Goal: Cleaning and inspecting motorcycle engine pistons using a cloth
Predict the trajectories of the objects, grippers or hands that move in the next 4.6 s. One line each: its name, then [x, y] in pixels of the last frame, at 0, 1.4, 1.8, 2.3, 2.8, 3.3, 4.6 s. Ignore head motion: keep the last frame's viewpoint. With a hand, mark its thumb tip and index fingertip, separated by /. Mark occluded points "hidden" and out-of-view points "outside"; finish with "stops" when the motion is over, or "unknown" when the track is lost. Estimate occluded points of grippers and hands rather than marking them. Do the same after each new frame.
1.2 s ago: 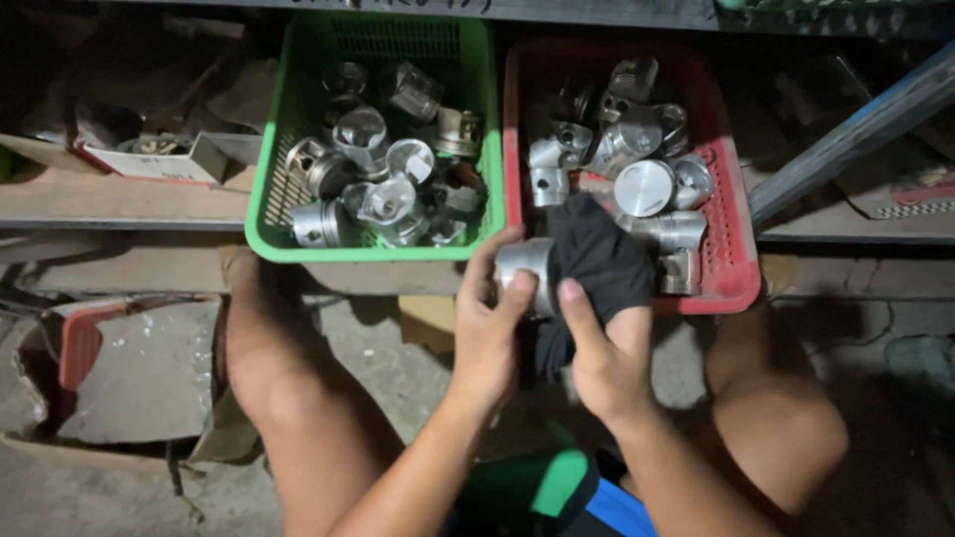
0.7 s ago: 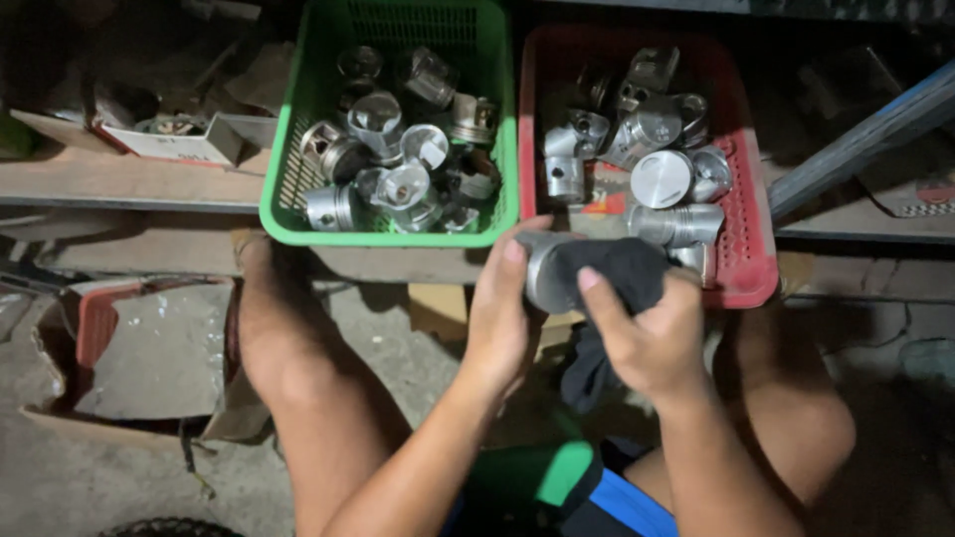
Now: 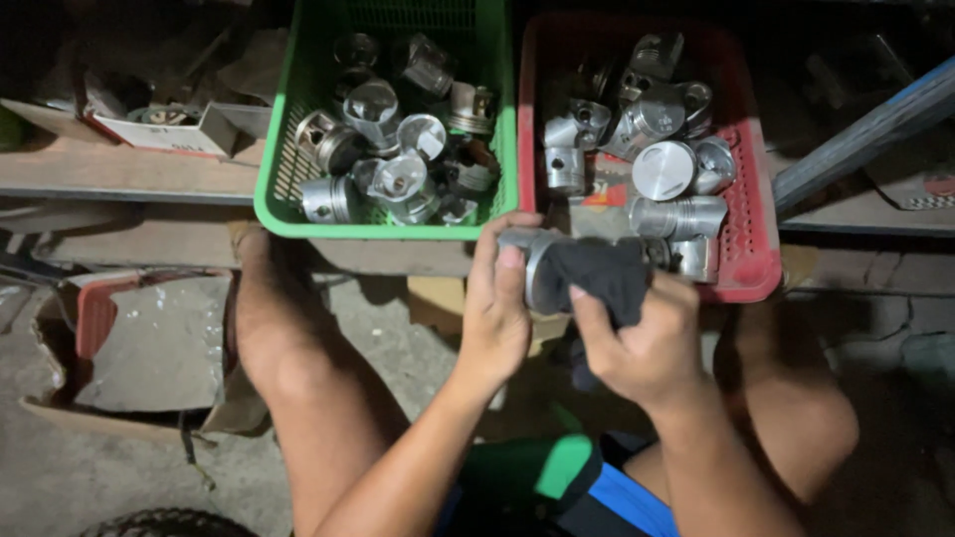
silver metal piston: [530, 268] [554, 277] [545, 271] [534, 257] [544, 254] [561, 255] [573, 252]
black cloth: [594, 283] [630, 267] [613, 268] [597, 286] [602, 275] [630, 284] [640, 269]
left hand: [507, 248]/[535, 218] [551, 263]/[556, 228] [538, 254]/[556, 226] [547, 263]/[539, 203] [552, 285]/[536, 197] [581, 295]/[567, 218] [573, 276]/[565, 201]
right hand: [574, 279]/[585, 306] [591, 236]/[600, 237] [577, 243]/[587, 244] [562, 279]/[557, 270] [565, 266]/[553, 273] [576, 268]/[593, 260] [588, 269]/[612, 240]

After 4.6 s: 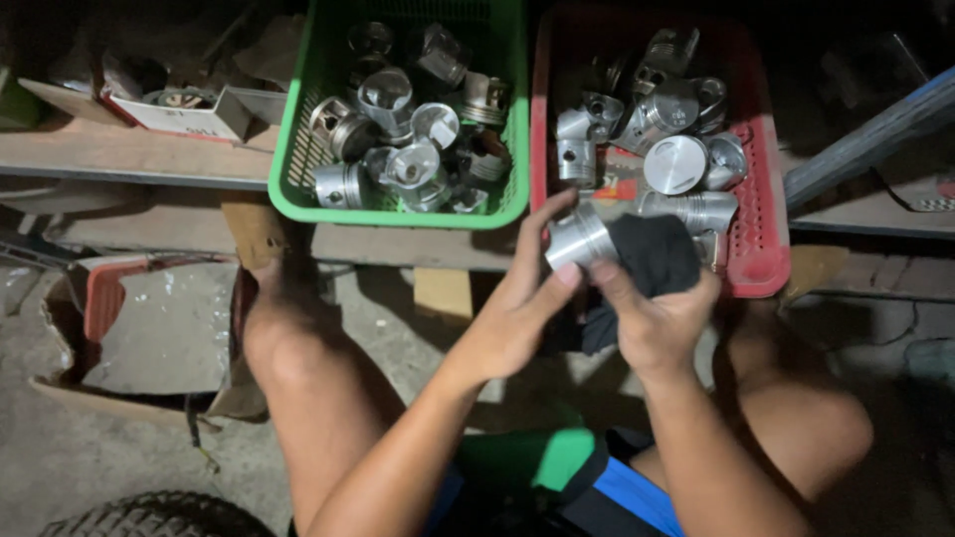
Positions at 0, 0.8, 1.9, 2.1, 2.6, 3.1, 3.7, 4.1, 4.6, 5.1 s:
silver metal piston: [579, 243] [576, 279] [492, 276] [480, 272] [560, 257] [594, 278] [593, 279] [578, 269] [569, 266] [564, 266]
black cloth: [646, 261] [638, 262] [553, 262] [543, 260] [604, 248] [651, 269] [651, 269] [629, 267] [616, 268] [614, 261]
left hand: [578, 265]/[572, 191] [533, 248]/[590, 250] [443, 241]/[519, 255] [429, 246]/[501, 249] [517, 243]/[545, 253] [577, 255]/[602, 259] [564, 249]/[575, 311] [564, 244]/[572, 304] [560, 245]/[565, 291] [549, 249]/[559, 282]
right hand: [594, 261]/[618, 233] [549, 302]/[603, 246] [487, 292]/[513, 268] [472, 297]/[504, 258] [551, 268]/[577, 216] [597, 300]/[614, 248] [609, 290]/[633, 279] [580, 286]/[594, 230] [576, 281]/[582, 231] [583, 289]/[584, 228]

